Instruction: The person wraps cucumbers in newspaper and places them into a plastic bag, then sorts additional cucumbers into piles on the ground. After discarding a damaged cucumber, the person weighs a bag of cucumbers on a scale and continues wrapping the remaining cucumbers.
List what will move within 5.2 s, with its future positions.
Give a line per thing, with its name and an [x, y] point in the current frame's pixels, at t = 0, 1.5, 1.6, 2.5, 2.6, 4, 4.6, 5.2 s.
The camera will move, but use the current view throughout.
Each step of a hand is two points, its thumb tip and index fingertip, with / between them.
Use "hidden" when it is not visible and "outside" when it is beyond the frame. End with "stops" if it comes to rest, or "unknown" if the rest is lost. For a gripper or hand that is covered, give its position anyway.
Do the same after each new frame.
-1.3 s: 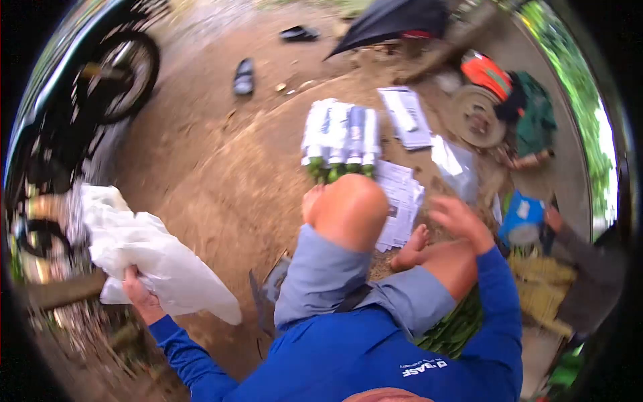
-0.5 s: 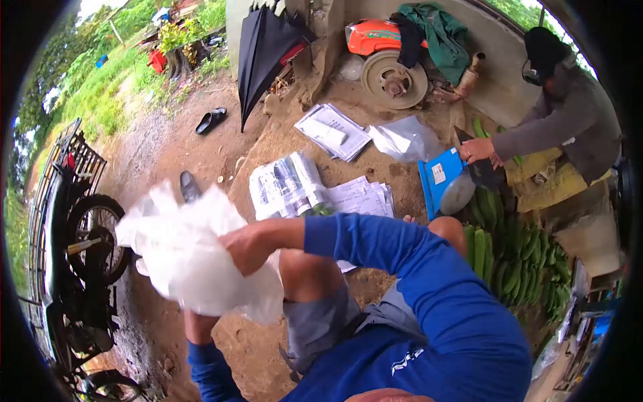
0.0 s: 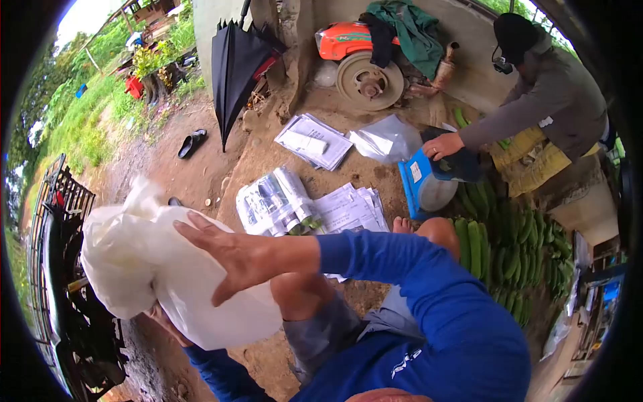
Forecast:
blue weighing scale: [434, 177] [434, 177] [434, 177] [419, 168] [413, 165] [175, 270] [194, 262] [237, 259]
left hand: [166, 293]/[154, 279] [271, 298]/[274, 279] [277, 286]/[278, 273] [380, 263]/[379, 255] [376, 267]/[374, 261] [351, 342]/[349, 347] [327, 333]/[328, 325] [283, 226]/[281, 204]
right hand: [216, 292]/[185, 231] [447, 209]/[446, 204] [453, 209]/[451, 207] [451, 151]/[446, 151] [445, 140]/[440, 141] [192, 273]/[189, 271] [213, 266]/[211, 266] [313, 252]/[310, 252]

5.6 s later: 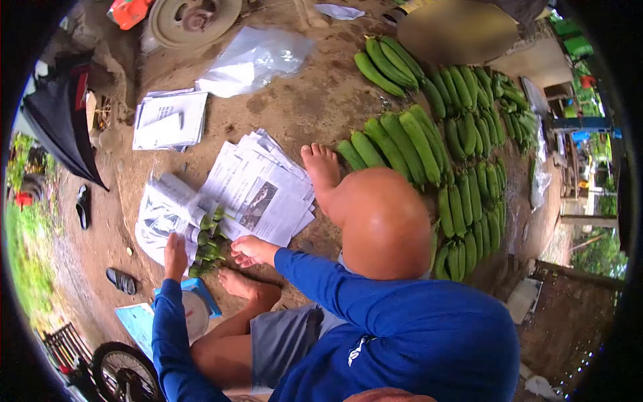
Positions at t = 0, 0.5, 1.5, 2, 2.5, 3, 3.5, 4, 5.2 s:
plastic bag of newspaper-wrapped cucumbers: [176, 221] [179, 224] [132, 273] [140, 350] [148, 348] stops
left hand: [181, 239]/[180, 240] [167, 227]/[164, 223] [94, 307]/[90, 298] [115, 368]/[111, 363] [137, 361]/[133, 358] [153, 360]/[133, 363] [118, 346]/[97, 343] [110, 305]/[101, 303] [100, 292]/[92, 281]
right hand: [232, 248]/[230, 247] [227, 250]/[225, 243] [171, 283]/[168, 280] [158, 343]/[156, 339] [169, 348]/[169, 341] [231, 300]/[233, 299] [241, 299]/[244, 298] [249, 303]/[252, 300] [229, 287]/[231, 288]

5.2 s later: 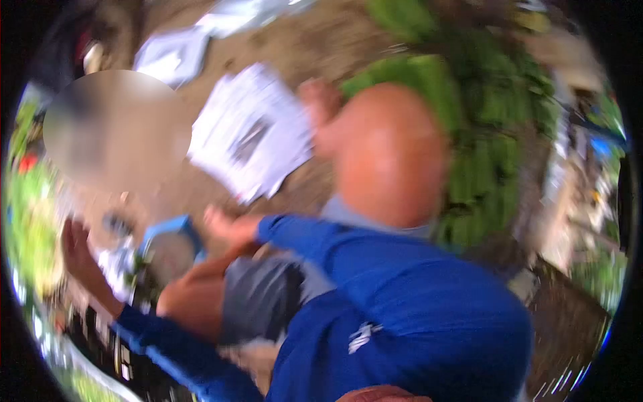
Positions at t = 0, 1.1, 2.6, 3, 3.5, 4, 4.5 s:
long green cucumber: [358, 84] [358, 84] [358, 84] [358, 84] [358, 84] [358, 84] [379, 102]
left hand: [75, 228]/[70, 218] [141, 152]/[139, 145] [147, 158]/[145, 158] [153, 158]/[152, 158] [154, 153]/[153, 152] [152, 160]/[152, 158] [151, 163]/[151, 159]
right hand: [211, 227]/[213, 229] [402, 230]/[399, 201] [469, 143]/[468, 139] [464, 131]/[463, 125] [402, 123]/[404, 116] [399, 115]/[402, 108] [382, 124]/[393, 110]

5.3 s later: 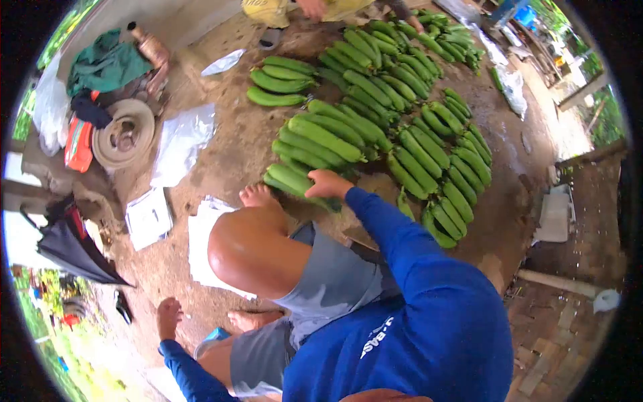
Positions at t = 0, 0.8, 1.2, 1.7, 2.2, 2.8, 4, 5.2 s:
long green cucumber: [296, 183] [110, 226] [152, 276] [192, 278] [203, 276] [192, 271] [147, 377] outside
newspaper sheet with a dark photo: [203, 251] [203, 251] [203, 251] [236, 253] [233, 253] [228, 245] [162, 303] [213, 378]
left hand: [176, 302]/[175, 298] [145, 240]/[127, 220] [190, 268]/[180, 264] [234, 274]/[226, 262] [241, 276]/[227, 264] [224, 266]/[226, 266] [149, 339]/[147, 329] outside
right hand: [309, 195]/[312, 184] [128, 225]/[129, 206] [200, 230]/[201, 229] [254, 258]/[257, 254] [236, 254]/[239, 252] [222, 260]/[220, 257] [156, 339]/[153, 325] [207, 396]/[200, 383]

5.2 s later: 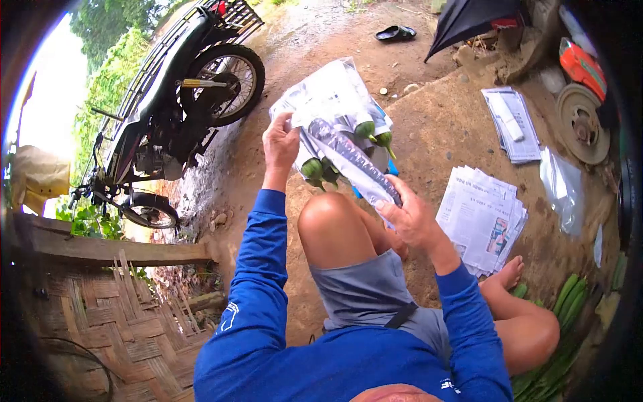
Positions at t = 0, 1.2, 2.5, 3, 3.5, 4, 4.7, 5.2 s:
left hand: [298, 125]/[294, 118] [338, 123]/[323, 97] [401, 122]/[397, 116] [416, 124]/[410, 118] [437, 121]/[431, 116] [478, 127]/[471, 119] [488, 148]/[483, 147] [484, 176]/[477, 175]
right hand: [381, 203]/[386, 182] [393, 207]/[401, 207] [435, 340]/[437, 332] [447, 342]/[449, 327] [462, 342]/[466, 330] [451, 347]/[452, 339] [523, 382]/[525, 372] [512, 392]/[515, 393]

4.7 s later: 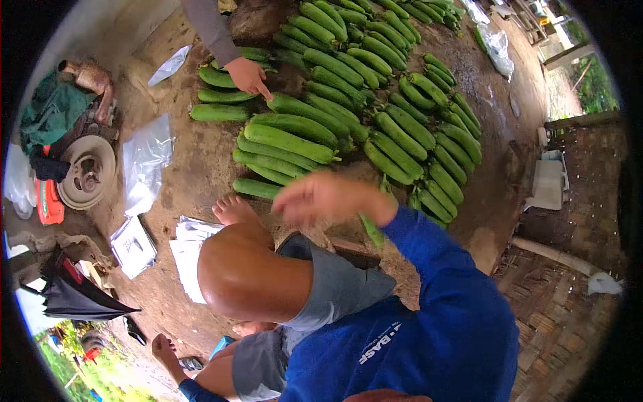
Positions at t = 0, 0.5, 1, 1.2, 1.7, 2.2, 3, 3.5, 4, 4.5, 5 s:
long green cucumber: hidden hidden hidden hidden hidden outside outside [165, 386] [212, 219] [255, 205] [250, 201]
newspaper sheet with a dark photo: hidden hidden hidden hidden hidden outside outside [142, 381] [190, 210] [245, 203] [241, 201]
left hand: [160, 335]/[162, 335] [176, 338]/[179, 339] [187, 313]/[187, 313] [186, 310]/[185, 309] [190, 357]/[183, 354] outside outside outside/[187, 372] [171, 356]/[163, 338] [181, 323]/[175, 314] [194, 318]/[185, 308]
right hand: [288, 218]/[278, 213] [353, 112]/[357, 96] [429, 49]/[443, 40] [423, 51]/[432, 39] [215, 204]/[201, 185] [186, 320]/[170, 306] [183, 328]/[166, 316] outside/[167, 401] [212, 247]/[208, 201] [258, 215]/[265, 201] [260, 212]/[262, 197]

